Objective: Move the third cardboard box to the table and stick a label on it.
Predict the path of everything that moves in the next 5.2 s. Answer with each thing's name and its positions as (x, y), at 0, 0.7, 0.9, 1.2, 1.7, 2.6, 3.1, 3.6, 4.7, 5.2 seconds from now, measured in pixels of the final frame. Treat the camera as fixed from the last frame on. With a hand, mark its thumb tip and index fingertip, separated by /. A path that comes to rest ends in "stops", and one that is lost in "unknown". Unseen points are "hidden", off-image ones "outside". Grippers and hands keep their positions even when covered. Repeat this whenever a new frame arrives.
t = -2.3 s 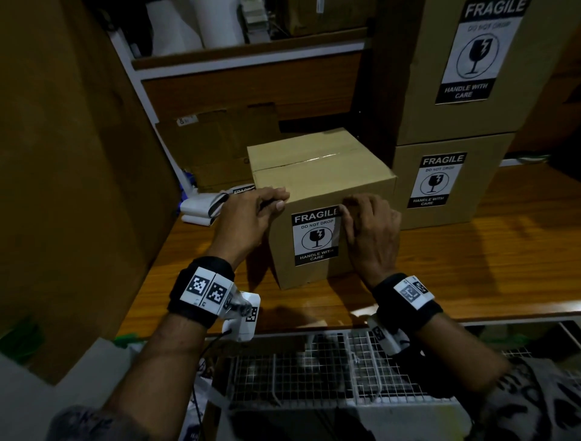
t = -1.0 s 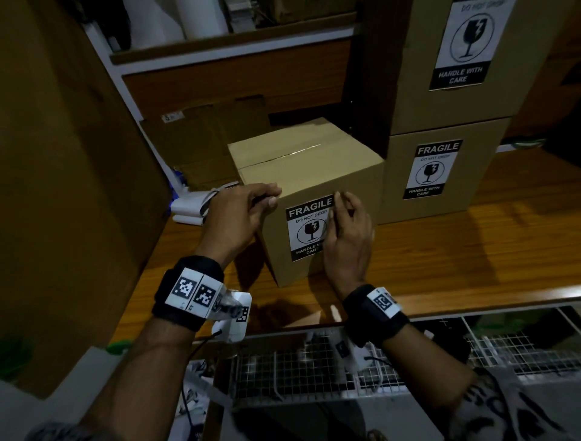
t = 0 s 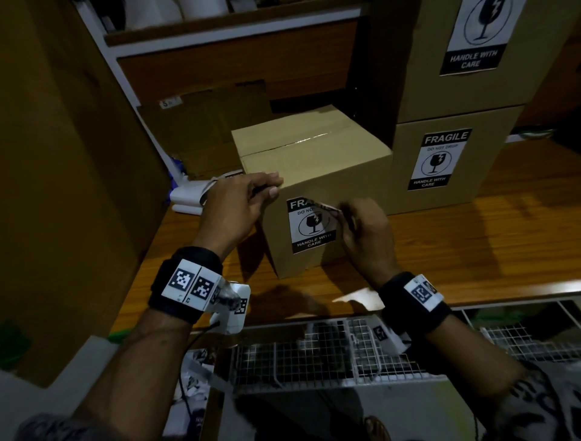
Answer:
black and white fragile label: (312, 223) (333, 251) (333, 250) (333, 242) (323, 227) (324, 228) (323, 231) (323, 229) (317, 220) (314, 216)
left hand: (273, 188)/(279, 175) (300, 219)/(288, 213) (297, 217)/(288, 213) (300, 217)/(294, 214) (297, 206)/(290, 208) (298, 210)/(291, 208) (299, 212)/(292, 212) (296, 207)/(291, 206) (291, 198)/(287, 199) (289, 196)/(285, 198)
right hand: (340, 214)/(340, 209) (350, 209)/(352, 212) (349, 207)/(348, 210) (347, 201)/(345, 204) (340, 197)/(349, 195) (339, 197)/(343, 192) (337, 200)/(344, 197) (338, 198)/(347, 193) (333, 190)/(345, 188) (333, 187)/(345, 185)

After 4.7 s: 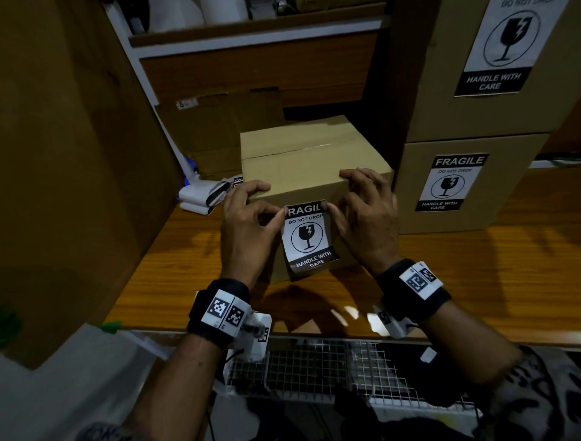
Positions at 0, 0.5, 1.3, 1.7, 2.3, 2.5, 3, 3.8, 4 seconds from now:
small taped cardboard box: (311, 191) (312, 189) (311, 188) (310, 188) (311, 185) (311, 183) (311, 181) (310, 176) (309, 165)
black and white fragile label: (307, 236) (305, 233) (303, 232) (303, 232) (303, 227) (301, 224) (300, 220) (297, 212) (300, 199)
left hand: (283, 212)/(279, 212) (283, 209)/(278, 211) (278, 206)/(260, 190) (290, 205)/(269, 184) (286, 209)/(265, 185) (281, 213)/(265, 183) (269, 195)/(266, 178) (272, 169)/(273, 164) (280, 154)/(278, 154)
right hand: (329, 207)/(342, 206) (329, 204)/(343, 203) (332, 197)/(347, 180) (310, 205)/(342, 176) (317, 211)/(343, 171) (310, 223)/(342, 175) (312, 214)/(361, 171) (330, 194)/(357, 157) (330, 180)/(353, 144)

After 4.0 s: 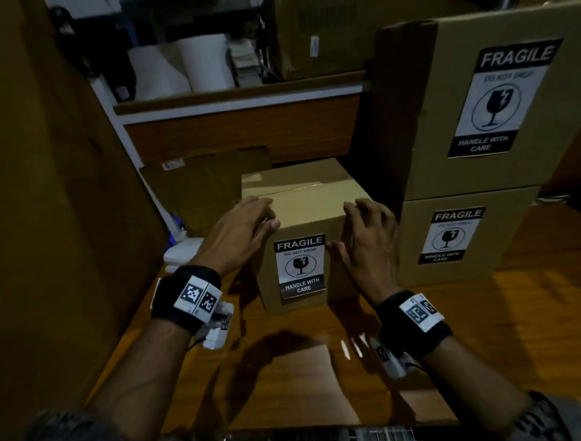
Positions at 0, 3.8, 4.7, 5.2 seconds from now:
small taped cardboard box: (307, 229) (301, 221) (296, 220) (293, 220)
black and white fragile label: (300, 266) (290, 246) stops
left hand: (276, 222)/(273, 218) (281, 198)/(301, 196) stops
right hand: (330, 242)/(351, 205) (270, 256)/(296, 264) (253, 271)/(271, 279) unknown

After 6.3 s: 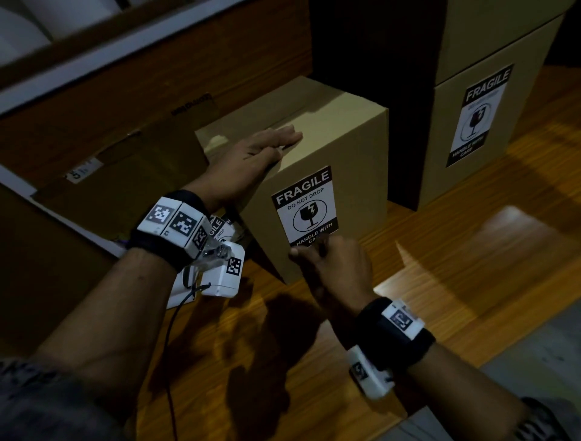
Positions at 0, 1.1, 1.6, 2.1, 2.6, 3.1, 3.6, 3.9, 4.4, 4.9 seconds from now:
small taped cardboard box: (300, 173) (287, 161) (287, 168) (289, 170) (289, 170) (291, 167) (312, 150) (335, 156) (546, 243) hidden
black and white fragile label: (307, 208) (307, 208) (307, 208) (307, 208) (307, 208) (307, 208) (308, 211) (319, 231) (440, 273) outside
left hand: (276, 149)/(301, 134) (279, 148)/(292, 133) (279, 145)/(285, 130) (276, 144)/(285, 134) (275, 145)/(286, 134) (277, 145)/(286, 133) (248, 150)/(224, 137) (251, 170)/(224, 172) (300, 198)/(321, 215) unknown
right hand: (290, 251)/(308, 262) (288, 233)/(323, 232) (292, 229)/(327, 237) (297, 253)/(321, 256) (319, 252)/(343, 250) (321, 177)/(368, 188) (347, 124)/(362, 94) (369, 111)/(371, 100) (500, 19)/(461, 66) unknown

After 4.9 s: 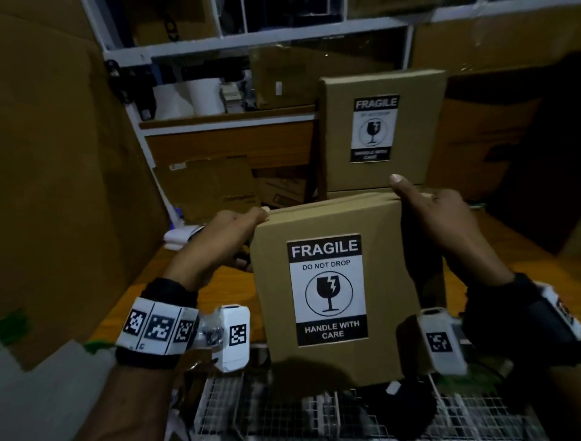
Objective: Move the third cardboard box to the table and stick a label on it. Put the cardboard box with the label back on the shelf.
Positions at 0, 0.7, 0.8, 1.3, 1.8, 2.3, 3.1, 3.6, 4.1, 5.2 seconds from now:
small taped cardboard box: (343, 286) (524, 261) (518, 253) (482, 224) (448, 202) (443, 200) (442, 203) (446, 200) stops
black and white fragile label: (328, 290) (535, 267) (527, 257) (487, 232) (454, 216) (448, 214) stops
left hand: (269, 203)/(278, 234) (488, 191)/(489, 207) (492, 187)/(494, 201) (478, 195)/(452, 179) (429, 193)/(434, 186) (415, 202)/(426, 186) (423, 190)/(428, 180) (544, 166)/(546, 157) outside outside
right hand: (397, 174)/(409, 217) outside outside (538, 196)/(542, 171) (490, 191)/(486, 177) (485, 192)/(482, 179) (487, 191)/(481, 173) outside outside outside

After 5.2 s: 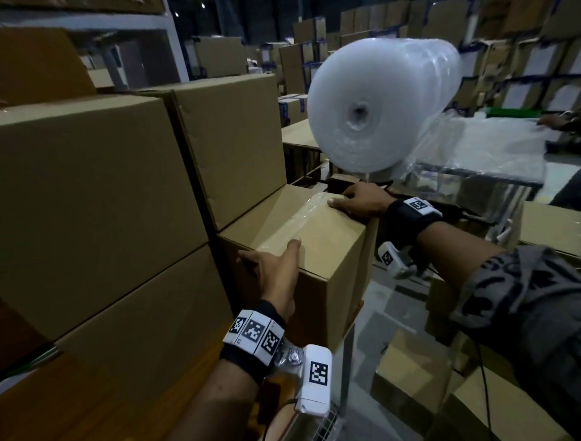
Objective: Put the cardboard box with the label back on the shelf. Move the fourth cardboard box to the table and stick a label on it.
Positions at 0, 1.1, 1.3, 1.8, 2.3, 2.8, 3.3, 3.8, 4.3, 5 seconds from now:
small taped cardboard box: (307, 259) (326, 261) (343, 285) outside hidden hidden hidden hidden hidden hidden
left hand: (296, 240)/(239, 255) (305, 241)/(308, 250) (314, 261)/(318, 269) unknown
right hand: (328, 201)/(346, 210) (342, 206)/(337, 216) (360, 217)/(351, 227) outside/(294, 388) unknown

